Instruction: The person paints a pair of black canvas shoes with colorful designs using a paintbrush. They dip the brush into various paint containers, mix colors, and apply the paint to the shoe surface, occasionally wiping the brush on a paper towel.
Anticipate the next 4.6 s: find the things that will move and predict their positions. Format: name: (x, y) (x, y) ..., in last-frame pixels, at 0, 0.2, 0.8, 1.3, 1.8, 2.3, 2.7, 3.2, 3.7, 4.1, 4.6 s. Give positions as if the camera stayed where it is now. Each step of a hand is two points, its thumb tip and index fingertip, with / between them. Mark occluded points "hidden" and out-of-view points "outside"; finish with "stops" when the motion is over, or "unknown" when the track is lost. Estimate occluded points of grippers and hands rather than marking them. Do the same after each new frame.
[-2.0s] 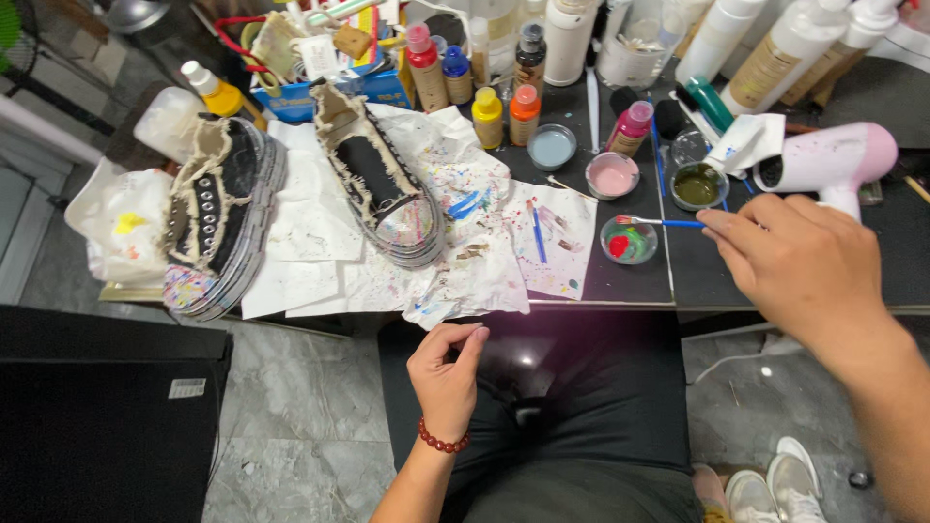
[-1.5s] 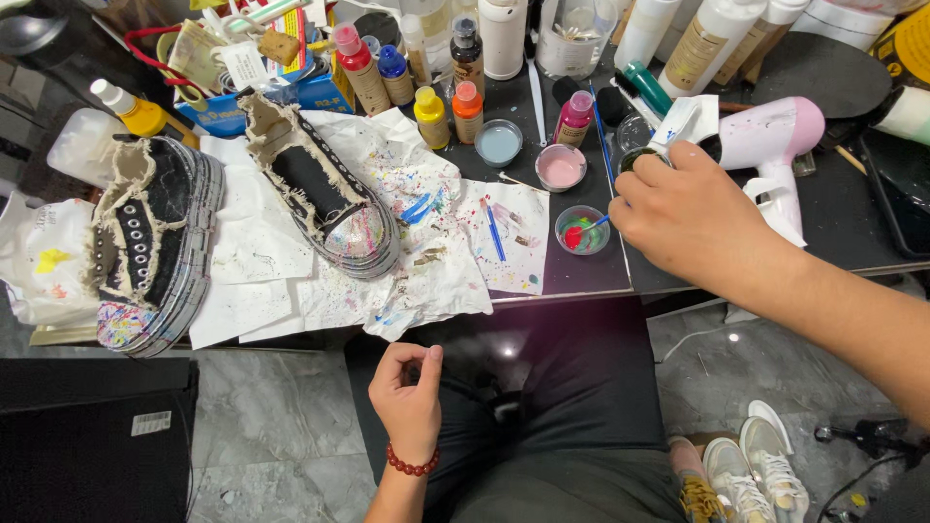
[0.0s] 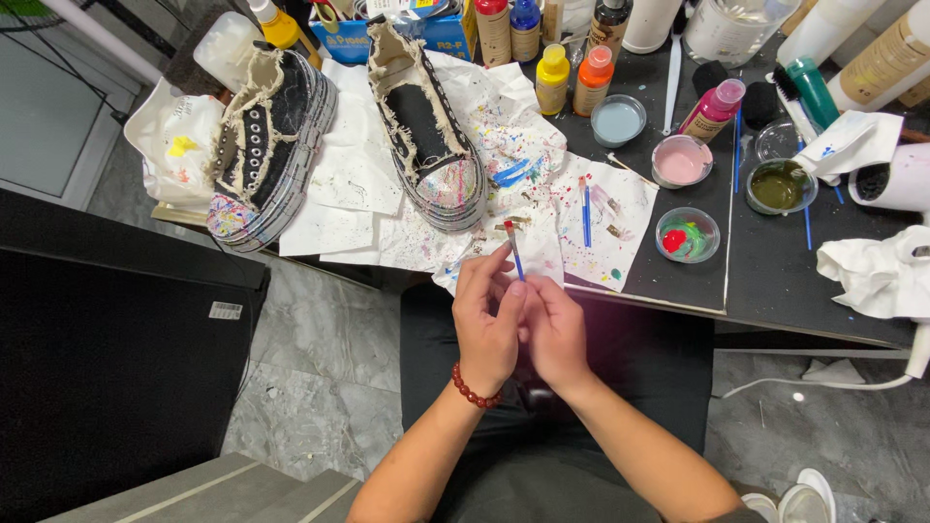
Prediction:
blue-handled paintbrush: (519, 267) (512, 260) (498, 249) (515, 277) (511, 261) (516, 281) (505, 264) (608, 291) (792, 240) (799, 209) (723, 143)
left hand: (521, 285)/(507, 245) (518, 275)/(504, 237) (533, 286)/(521, 271) (533, 286)/(515, 246) (553, 306)/(538, 296) (537, 301)/(517, 256) (554, 310)/(534, 296) (504, 301)/(495, 315) (510, 313)/(496, 334) (517, 314)/(503, 322) (516, 319)/(503, 308)
right hand: (526, 287)/(510, 291) (519, 282)/(504, 278) (508, 279)/(501, 279) (520, 301)/(506, 301) (516, 300)/(503, 297) (520, 306)/(509, 311) (507, 298)/(500, 297) (624, 306)/(623, 289) (818, 264)/(819, 243) (833, 229)/(825, 209) (758, 146)/(770, 152)

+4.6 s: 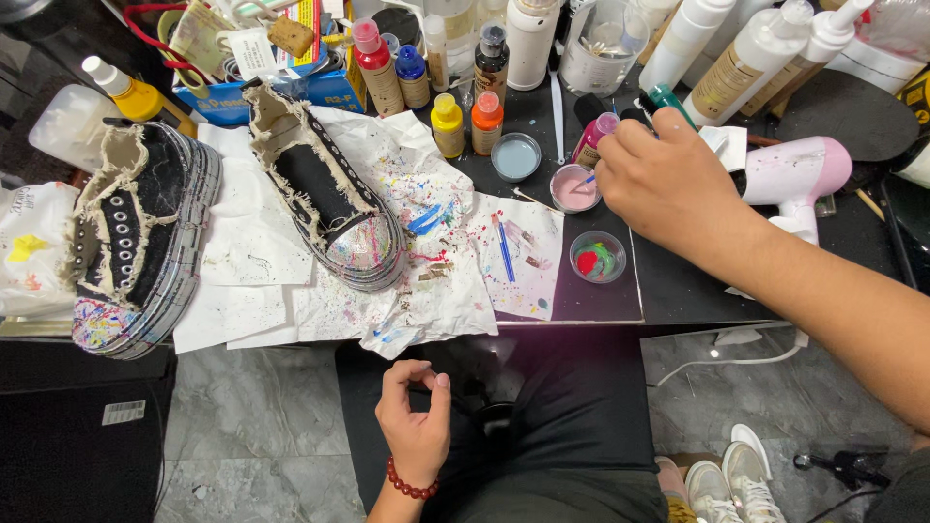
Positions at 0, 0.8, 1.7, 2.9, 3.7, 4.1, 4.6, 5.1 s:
blue-handled paintbrush: (593, 177) (610, 178) (417, 311) (430, 303) (438, 312) (438, 299) (434, 293) (456, 283)
left hand: (444, 374)/(429, 366) (449, 380)/(437, 369) (448, 329)/(414, 295) (470, 326)/(423, 274) (476, 333)/(414, 284) (455, 318)/(412, 274) (451, 327)/(417, 313) (258, 210)/(244, 225)
right hand: (622, 176)/(632, 180) (647, 194)/(651, 187) (415, 342)/(426, 343) (435, 324)/(427, 330) (450, 329)/(451, 320) (451, 313)/(448, 304) (446, 312)/(448, 312) (466, 302)/(466, 309)

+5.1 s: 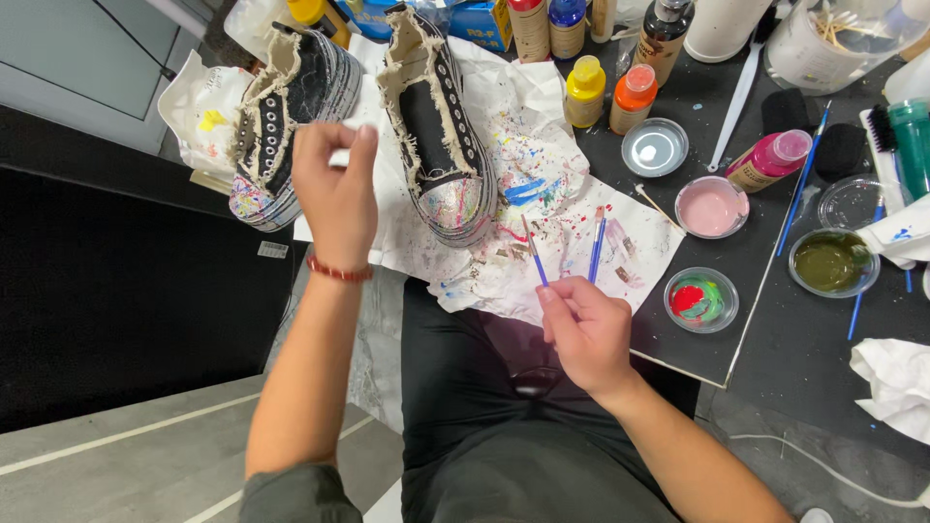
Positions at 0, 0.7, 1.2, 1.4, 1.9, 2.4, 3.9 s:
blue-handled paintbrush: (541, 270) (562, 265) (560, 234) (502, 90) (544, 30) (770, 288) (759, 278)
black canvas shoe with frayed edges: (436, 128) (415, 119) (413, 113) (414, 103) (403, 137) (465, 130) (451, 131)
left hand: (375, 139)/(360, 151) (371, 83)/(367, 86) (363, 71)/(369, 62) (364, 67)/(369, 56) (354, 100)/(358, 91) (428, 88)/(417, 82) (670, 346)/(671, 279)
right hand: (543, 294)/(541, 299) (564, 291)/(558, 294) (559, 256)/(550, 257) (513, 126)/(502, 122) (546, 64)/(530, 75) (781, 315)/(776, 297) (819, 314)/(815, 289)

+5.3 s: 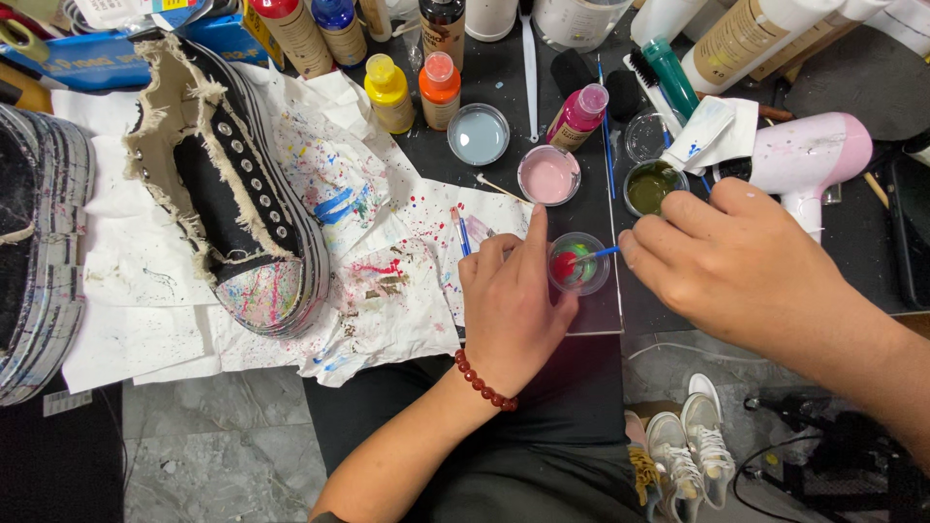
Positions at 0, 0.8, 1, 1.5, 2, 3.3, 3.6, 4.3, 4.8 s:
blue-handled paintbrush: (604, 251) (599, 260) (592, 261) (669, 250) (435, 370) (374, 382) (374, 389) (316, 383) (369, 385)
left hand: (567, 296)/(537, 208) (569, 298)/(539, 211) (566, 301)/(535, 215) (567, 324)/(519, 234) (408, 407)/(380, 371) (389, 403)/(353, 380) (391, 404)/(352, 380) (329, 431)/(279, 437) (390, 408)/(338, 372)
right hand: (660, 268)/(640, 239) (654, 277)/(638, 253) (649, 277)/(637, 253) (721, 262)/(695, 237) (452, 391)/(444, 377) (398, 402)/(399, 404) (389, 407)/(393, 409) (331, 408)/(333, 406) (384, 405)/(380, 398)

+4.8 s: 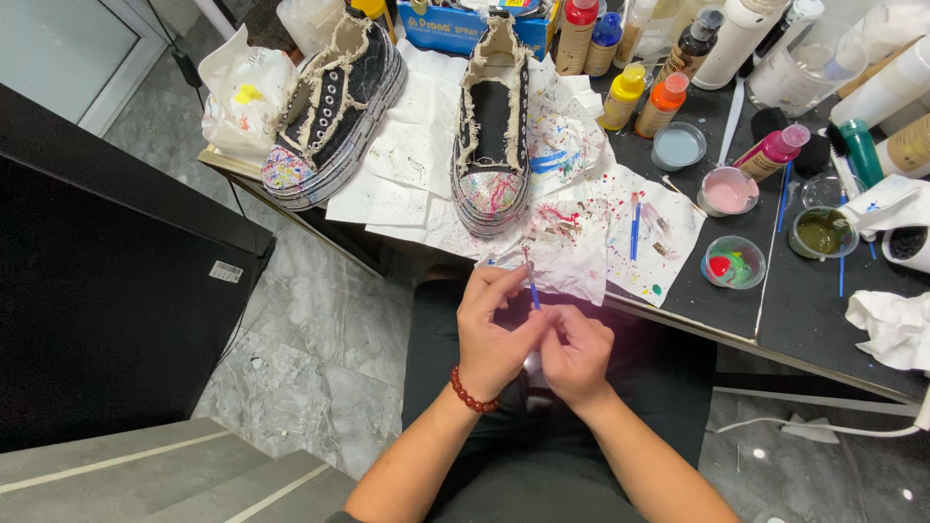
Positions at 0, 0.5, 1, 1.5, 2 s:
blue-handled paintbrush: (535, 293) (538, 279) (630, 322) (842, 274) (822, 273)
small yellow paint bottle: (622, 97) (622, 97) (622, 97) (638, 90) (624, 61)
left hand: (551, 311)/(527, 264) (549, 309)/(527, 299) (544, 305)/(533, 307) (653, 96)/(644, 40) (666, 72)/(643, 17)
right hand: (541, 313)/(538, 308) (546, 297)/(544, 294) (639, 341)/(634, 334) (839, 291)/(826, 286) (821, 294)/(810, 288)

